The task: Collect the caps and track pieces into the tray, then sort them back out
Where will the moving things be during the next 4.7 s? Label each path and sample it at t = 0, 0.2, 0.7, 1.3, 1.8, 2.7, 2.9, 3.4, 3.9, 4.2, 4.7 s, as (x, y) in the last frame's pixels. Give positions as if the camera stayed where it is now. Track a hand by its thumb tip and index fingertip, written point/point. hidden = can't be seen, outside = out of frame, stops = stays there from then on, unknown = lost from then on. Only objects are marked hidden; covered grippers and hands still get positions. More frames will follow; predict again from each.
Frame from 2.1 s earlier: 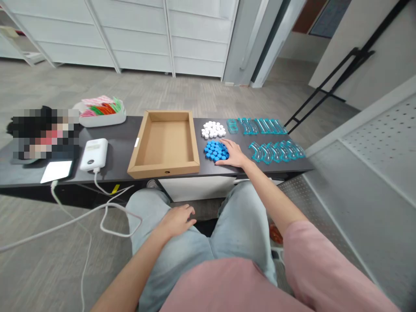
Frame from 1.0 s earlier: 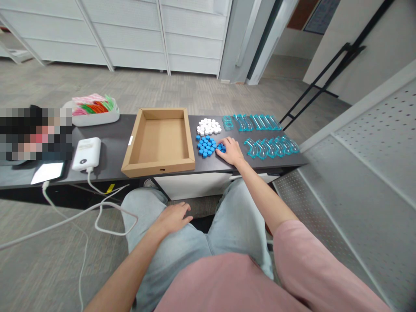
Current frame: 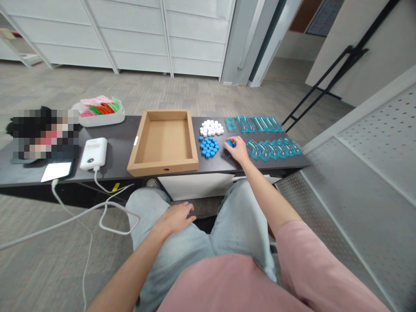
handful of blue caps: (231, 143) (232, 138) (173, 133) (157, 149) (157, 149) (157, 149) (157, 149) (157, 149) (157, 149) (157, 149) hidden
handful of blue caps: (212, 147) (212, 147) (212, 147) (212, 147) (210, 149) (218, 152) (219, 152) (227, 142) (175, 142) (169, 147) hidden
right hand: (224, 144)/(225, 142) (223, 136)/(223, 136) (160, 137)/(162, 132) (195, 128)/(197, 124) (203, 159)/(205, 144) (211, 155)/(213, 151) (213, 153)/(213, 151) (219, 142)/(220, 142) (166, 136)/(169, 135) (162, 141)/(162, 140) (204, 131)/(204, 132)

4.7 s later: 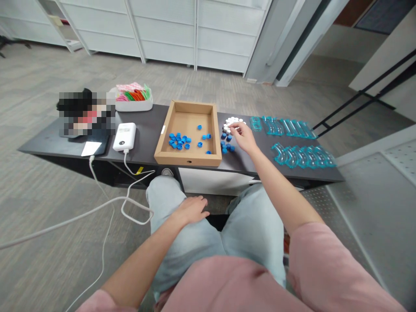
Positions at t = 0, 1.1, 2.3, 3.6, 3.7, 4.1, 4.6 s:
handful of blue caps: (227, 144) (227, 145) (190, 136) hidden hidden hidden hidden
handful of white caps: (229, 127) (229, 127) (230, 126) (225, 119) (210, 116) (190, 140) (190, 140)
right hand: (229, 128)/(228, 128) (221, 146)/(221, 144) (223, 127)/(226, 118) (221, 117)/(222, 120) (205, 116)/(208, 119) (196, 119)/(196, 118) (229, 132)/(238, 121)

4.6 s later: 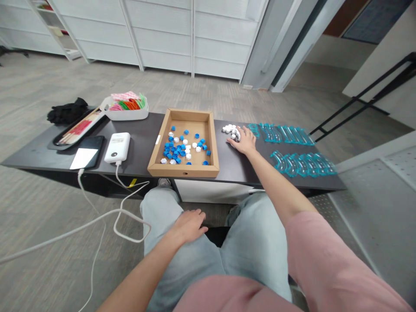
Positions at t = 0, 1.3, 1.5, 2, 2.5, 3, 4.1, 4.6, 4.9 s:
handful of white caps: (235, 134) (236, 143) (236, 140) (191, 145) (190, 148) (190, 148) hidden hidden hidden
handful of white caps: (228, 129) (228, 129) (228, 129) (228, 129) (228, 129) (224, 129) (195, 124) (180, 140) hidden
right hand: (227, 139)/(235, 128) (229, 142)/(231, 143) (230, 139)/(232, 140) (185, 146)/(183, 142) (221, 148)/(224, 134) (216, 134)/(222, 121) (189, 118)/(189, 119) (223, 136)/(222, 131) (217, 139)/(218, 128)

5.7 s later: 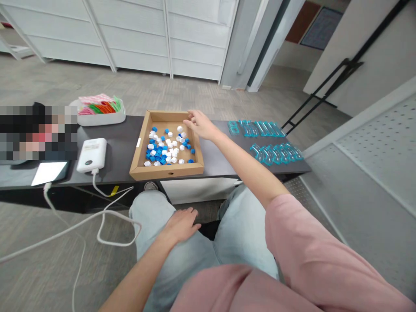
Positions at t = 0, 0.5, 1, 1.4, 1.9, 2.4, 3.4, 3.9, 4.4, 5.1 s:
curved clear teal track pieces: (262, 154) (258, 153) (247, 156) (232, 154) (229, 143) (175, 119) (170, 146) (170, 146) hidden hidden
curved clear teal track pieces: (277, 153) (277, 153) (277, 153) (277, 153) (277, 153) (277, 153) (276, 151) (255, 153) (239, 147) (170, 147)
curved clear teal track piece: (285, 153) (285, 153) (285, 153) (285, 153) (285, 153) (285, 153) hidden hidden (261, 155) (255, 152)
right hand: (182, 121)/(183, 114) (249, 155)/(257, 146) (242, 164)/(240, 157) (227, 161)/(229, 149) (228, 148)/(225, 143) (172, 123)/(171, 121) (267, 149)/(272, 142) (258, 160)/(256, 148) (243, 154)/(235, 144) (180, 139)/(177, 130)

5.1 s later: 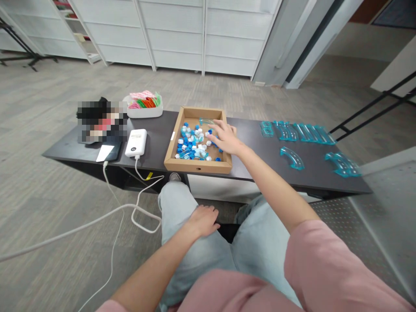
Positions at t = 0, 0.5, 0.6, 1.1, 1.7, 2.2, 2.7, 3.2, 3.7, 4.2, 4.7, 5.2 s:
curved clear teal track piece: (293, 158) (292, 164) (291, 165) (291, 163) (226, 137) (211, 146) (211, 146) (211, 146) (211, 146) hidden hidden hidden
curved clear teal track piece: (339, 165) (339, 165) (339, 165) (339, 165) (339, 165) (339, 165) (333, 159) (275, 155) (219, 130) (209, 125) hidden hidden
curved clear teal track piece: (350, 166) (350, 166) (350, 166) (350, 166) (350, 166) (350, 166) (315, 160) (284, 154) (279, 151) (279, 151) (275, 152) (209, 140)
right hand: (210, 136)/(207, 126) (278, 156)/(277, 151) (276, 156)/(275, 151) (284, 162)/(292, 157) (222, 136)/(226, 126) (281, 146)/(290, 139) (322, 165)/(327, 161) (280, 162)/(277, 159) (225, 134)/(221, 132) (217, 123)/(215, 120) (272, 155)/(269, 147) (211, 138)/(203, 126)

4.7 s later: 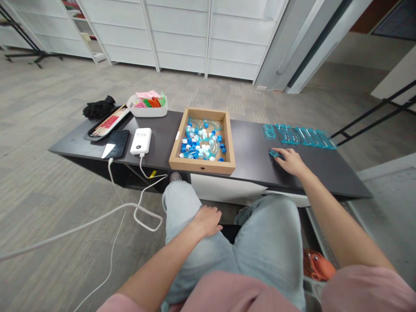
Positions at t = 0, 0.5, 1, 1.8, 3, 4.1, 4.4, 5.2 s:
curved clear teal track piece: (277, 155) (213, 141) (213, 147) hidden hidden hidden hidden hidden
short clear teal track pieces: (270, 132) (270, 132) (270, 132) (260, 142) hidden hidden hidden hidden
small clear teal track pieces: (285, 133) (285, 133) (285, 133) (285, 133) (264, 130) hidden hidden hidden
long clear teal track pieces: (292, 138) (292, 138) (292, 138) (292, 138) (292, 138) (286, 133) (267, 135) (202, 139)
long clear teal track piece: hidden hidden hidden hidden (297, 136) (294, 134) (274, 141) (268, 138)
left hand: (222, 228)/(219, 221) (222, 230)/(220, 223) (223, 229)/(222, 224) (159, 132)/(162, 128) (168, 141)/(168, 137) stops
right hand: (274, 157)/(271, 150) (215, 138)/(207, 127) (240, 137)/(239, 127) (260, 145)/(261, 143) (257, 133)/(259, 130) (275, 139)/(280, 135) (268, 144)/(267, 141) (198, 145)/(195, 141)

